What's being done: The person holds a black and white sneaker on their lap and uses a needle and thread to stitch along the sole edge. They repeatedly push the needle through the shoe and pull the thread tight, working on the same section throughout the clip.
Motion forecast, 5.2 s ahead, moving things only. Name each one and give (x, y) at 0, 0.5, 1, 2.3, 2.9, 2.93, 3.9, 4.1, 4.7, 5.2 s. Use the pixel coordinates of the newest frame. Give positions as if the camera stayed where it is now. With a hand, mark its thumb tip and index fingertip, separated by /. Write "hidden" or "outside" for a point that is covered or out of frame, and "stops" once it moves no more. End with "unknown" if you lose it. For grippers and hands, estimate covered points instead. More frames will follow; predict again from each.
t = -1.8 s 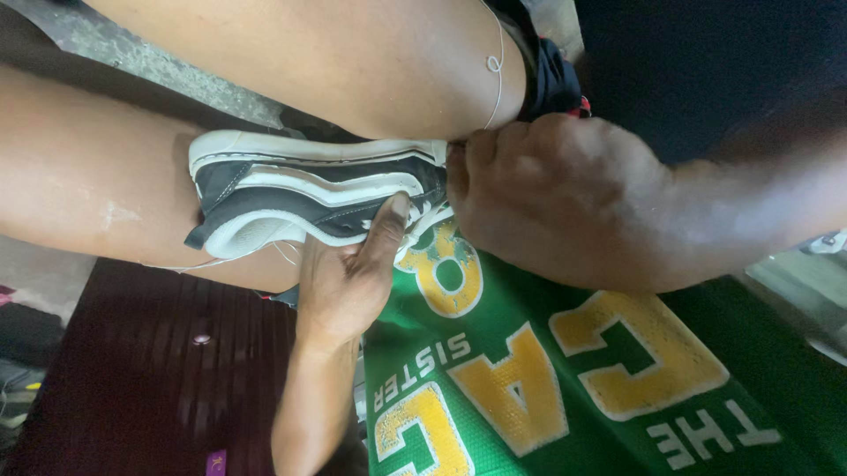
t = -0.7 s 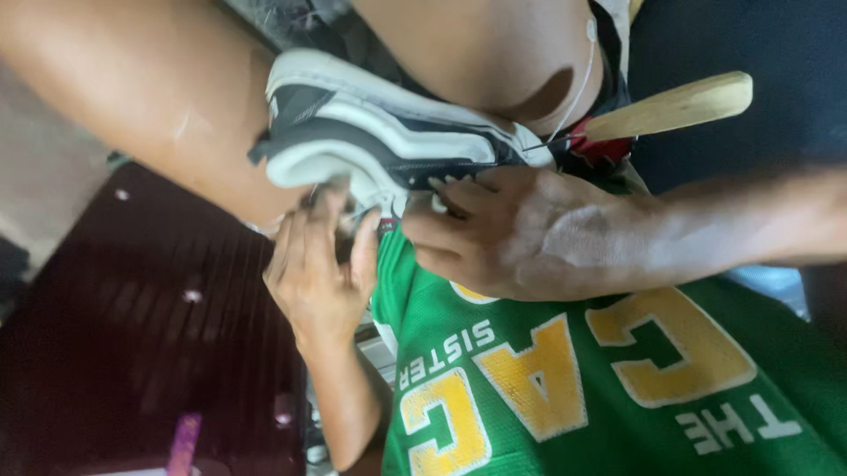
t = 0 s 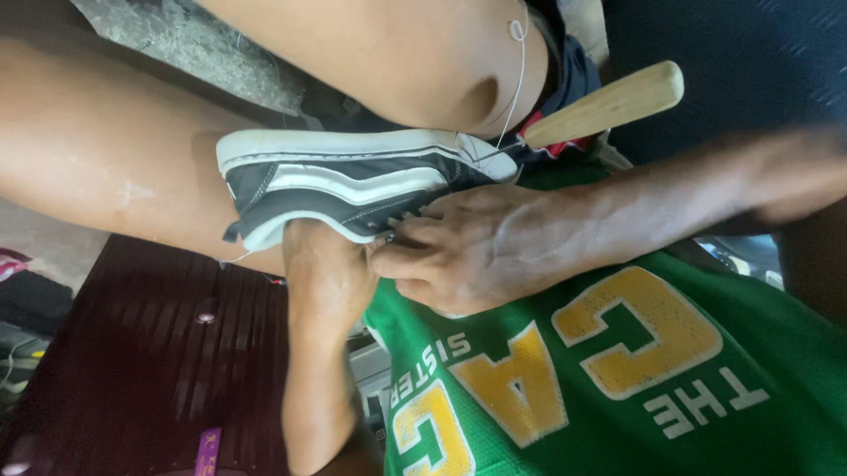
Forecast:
black and white sneaker: (355, 185) (345, 181) (347, 185) (341, 190) (370, 173) (370, 173) (363, 154) (348, 160) (354, 164) (357, 162)
wooden-handled stitching awl: (593, 111) (492, 134) (491, 143) (671, 38) (526, 125) (525, 128) (571, 100) (583, 92) (577, 91) (573, 86)
white stitching thread: (517, 79) (502, 69) (497, 79) (496, 64) (504, 90) (507, 90) (494, 128) (496, 121) (502, 124) (499, 132)
left hand: (385, 228)/(385, 199) (374, 204)/(375, 175) (381, 201)/(384, 179) (376, 208)/(378, 180) (341, 229)/(322, 218) (375, 223)/(353, 210) (462, 163)/(462, 139) (458, 164)/(453, 139) (499, 165)/(481, 145) (486, 158)/(476, 150)
right hand: (429, 290)/(420, 260) (542, 176)/(483, 141) (543, 176)/(492, 149) (492, 172)/(523, 120) (537, 142)/(576, 106) (535, 143)/(575, 107) (538, 183)/(564, 140) (532, 130)/(517, 99) (525, 147)/(539, 155) (507, 136)/(515, 148)

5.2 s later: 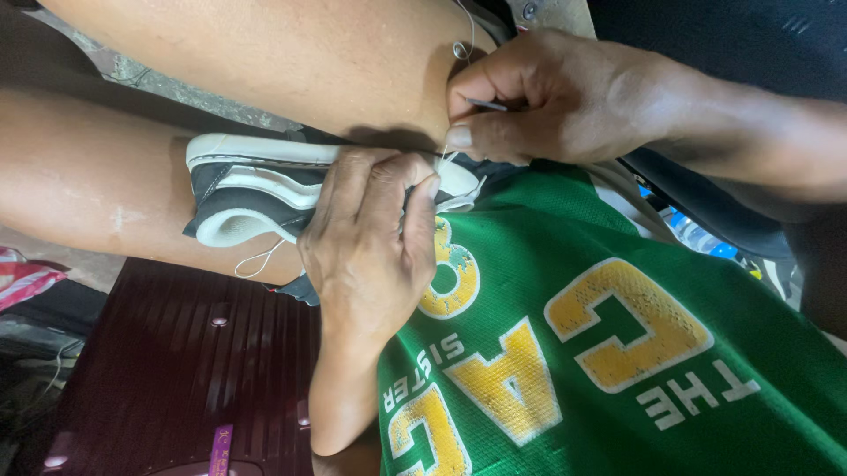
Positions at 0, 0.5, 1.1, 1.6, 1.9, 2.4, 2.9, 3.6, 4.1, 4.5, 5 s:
black and white sneaker: (307, 189) (292, 190) (311, 185) (311, 197) (305, 200) (314, 208) (318, 198) (331, 180) (318, 192) (322, 192) (307, 195)
wooden-handled stitching awl: (500, 106) (484, 171) (480, 199) (551, 70) (546, 123) (497, 163) (464, 178) (474, 178) (483, 161) (490, 146) (436, 191)
white stitching thread: (447, 148) (403, 161) (424, 183) (401, 126) (408, 117) (413, 120) (436, 78) (461, 68) (444, 48) (202, 259) (457, 90)
left hand: (435, 176)/(423, 169) (391, 186)/(381, 181) (491, 203)/(393, 114) (484, 204)/(355, 104) (474, 196)/(344, 103) (274, 273)/(272, 266) (297, 249)/(272, 289) (338, 208)/(332, 196) (320, 208)/(326, 196) (320, 226)/(314, 198) (346, 231)/(344, 204)
right hand: (462, 149)/(475, 158) (476, 183)/(470, 160) (450, 220)/(452, 183) (512, 90)/(489, 76) (575, 98)/(530, 80) (486, 178)/(428, 125) (440, 208)/(414, 148) (442, 219)/(410, 141) (488, 235)/(416, 160) (486, 180)/(494, 151) (404, 218)/(427, 213)

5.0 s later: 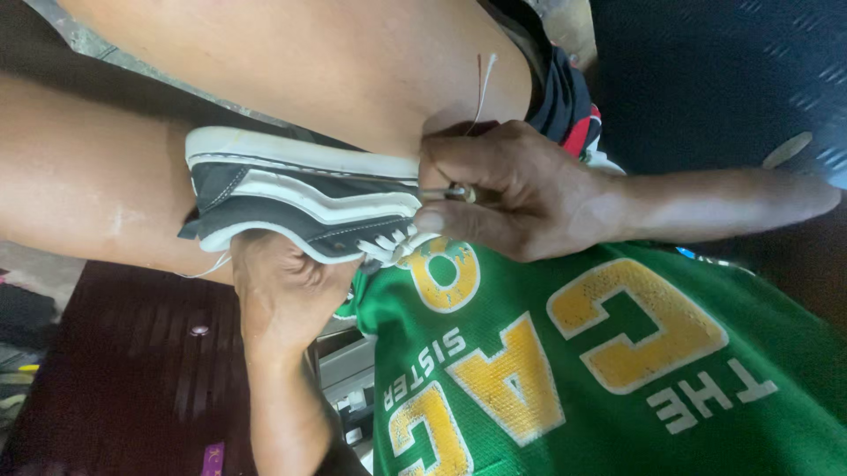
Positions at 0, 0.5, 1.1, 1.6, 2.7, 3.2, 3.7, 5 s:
black and white sneaker: (328, 194) (339, 192) (341, 195) (343, 194) (315, 208) (313, 208) (346, 196) (373, 196)
wooden-handled stitching awl: (476, 194) (480, 158) (503, 186) (512, 190) hidden hidden (559, 165) (491, 179)
white stitching thread: (482, 95) (484, 155) (484, 155) (484, 155) hidden (233, 286) (242, 279) (283, 284)
left hand: (364, 232)/(364, 205) (366, 267)/(346, 211) (383, 218)/(385, 197) (388, 218)/(390, 193) (392, 202)/(389, 184) (175, 303)/(189, 305) (331, 261)/(308, 250) (387, 224)/(391, 205)
right hand: (432, 221)/(452, 217) (468, 178)/(467, 189) (526, 198)/(480, 179) (524, 200)/(474, 176) (486, 177)/(477, 137) (522, 184)/(477, 155) (416, 318)/(378, 296) (536, 183)/(499, 133)

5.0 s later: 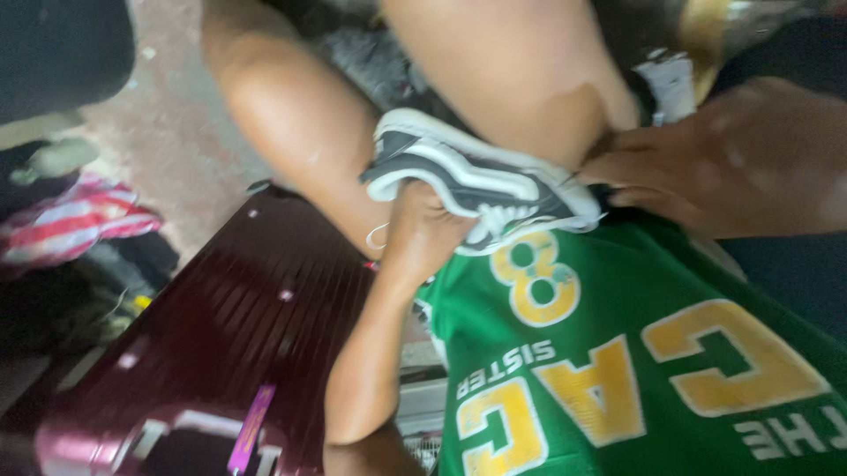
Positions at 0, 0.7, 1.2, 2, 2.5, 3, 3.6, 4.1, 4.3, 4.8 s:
black and white sneaker: (474, 182) (488, 175) (499, 170) (459, 176) (449, 177) (466, 167) (485, 163) (474, 161) (470, 168) (476, 162)
wooden-handled stitching awl: (593, 180) (581, 179) hidden hidden hidden (606, 150) (621, 169) (603, 171) (601, 172) (624, 161)
white stitching thread: (376, 237) hidden hidden hidden hidden (576, 160) (598, 144) (414, 190) (371, 197) (496, 166)
left hand: (484, 204)/(493, 187) (503, 195)/(500, 176) (513, 196)/(510, 176) (479, 194)/(482, 173) (470, 199)/(474, 184) (436, 192)/(429, 182) (420, 177)/(424, 170) (368, 190)/(346, 244) (282, 205)/(269, 229) (510, 197)/(510, 178)
right hand: (631, 199)/(603, 153) (618, 204)/(581, 175) (614, 178)/(593, 165) (611, 198)/(609, 165) (581, 185)/(613, 148) (624, 165)/(661, 141) (631, 225)/(681, 207) (565, 215)/(583, 156) (575, 215)/(585, 165) (634, 177)/(596, 138)

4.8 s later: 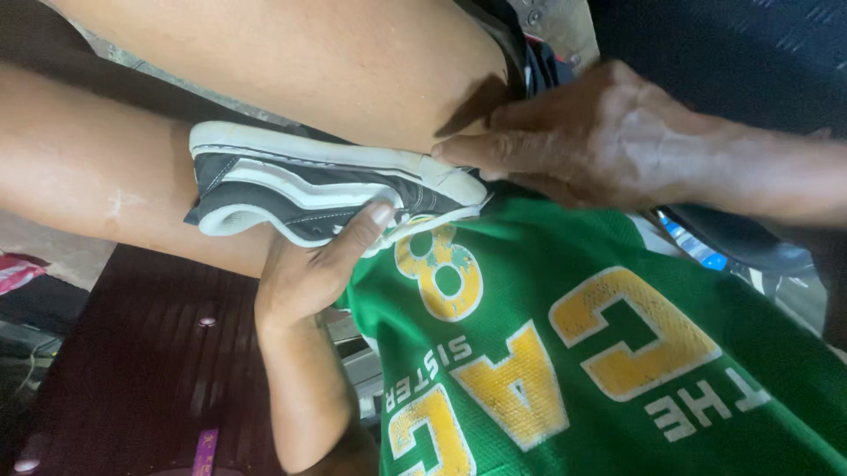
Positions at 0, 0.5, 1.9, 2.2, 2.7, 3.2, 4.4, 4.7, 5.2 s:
black and white sneaker: (331, 185) (329, 193) (303, 220) (279, 230) (315, 217) (317, 200) (317, 199) (322, 202) (327, 191)
wooden-handled stitching awl: (470, 167) (479, 179) (454, 159) (476, 144) (531, 108) stops
white stitching thread: (330, 209) (470, 131) (470, 131) (364, 204) (227, 298) (206, 292) (168, 340) (470, 191) (530, 155)
left hand: (382, 212)/(380, 188) (385, 216)/(382, 193) (401, 212)/(400, 196) (392, 230)/(386, 216) (197, 304)/(199, 306) (359, 261)/(310, 241) (278, 310)/(275, 308) (286, 322)/(279, 312) (347, 237)/(330, 236)
right hand: (500, 165)/(444, 136) (520, 191)/(466, 163) (500, 186)/(448, 137) (470, 189)/(439, 152) (442, 309)/(391, 275) (440, 255)/(410, 252) (454, 264)/(411, 235) (446, 260)/(402, 242) (442, 244)/(393, 234)

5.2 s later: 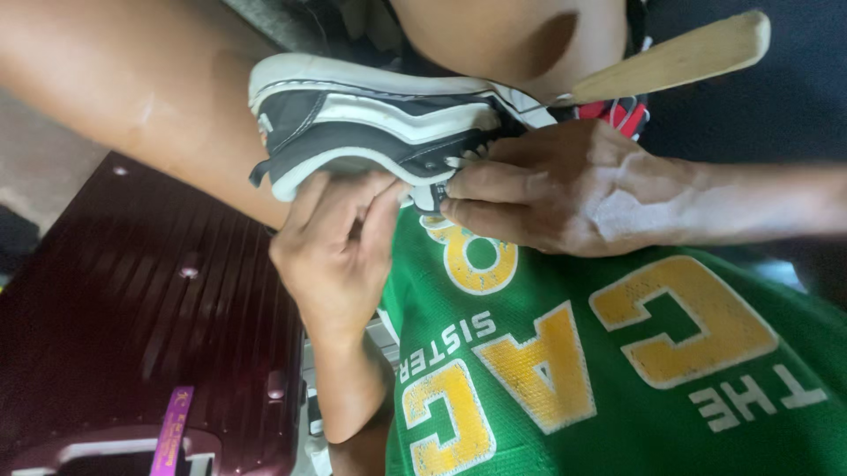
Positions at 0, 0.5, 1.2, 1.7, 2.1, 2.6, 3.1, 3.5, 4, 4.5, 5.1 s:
black and white sneaker: (390, 130) (390, 141) (384, 132) (384, 146) (377, 136) (382, 132) (375, 138) (377, 138) (372, 137) (382, 141) (406, 134)
wooden-handled stitching awl: (655, 63) (655, 63) (521, 113) (524, 121) (504, 122) (510, 130) (519, 126) (527, 123) (533, 109) (539, 94) (555, 116)
white stitching thread: (625, 116) (630, 119) hidden hidden hidden hidden hidden hidden hidden (481, 116) (514, 110)
left hand: (393, 189)/(377, 183) (381, 190)/(385, 182) (413, 149)/(414, 119) (410, 168)/(403, 140) (410, 155)/(409, 127) (408, 151)/(408, 127) (405, 155)/(405, 134) (402, 159)/(406, 136) (399, 152)/(398, 132) (397, 158)/(396, 137) (345, 183)/(335, 166)
right hand: (494, 209)/(445, 191) (495, 223)/(451, 216) (558, 141)/(551, 119) (567, 141)/(575, 127) (578, 156)/(555, 114) (562, 143)/(561, 125) (553, 153)/(541, 128) (562, 135)/(559, 118) (517, 132)/(554, 95) (517, 126)/(575, 82) (553, 132)/(604, 93)

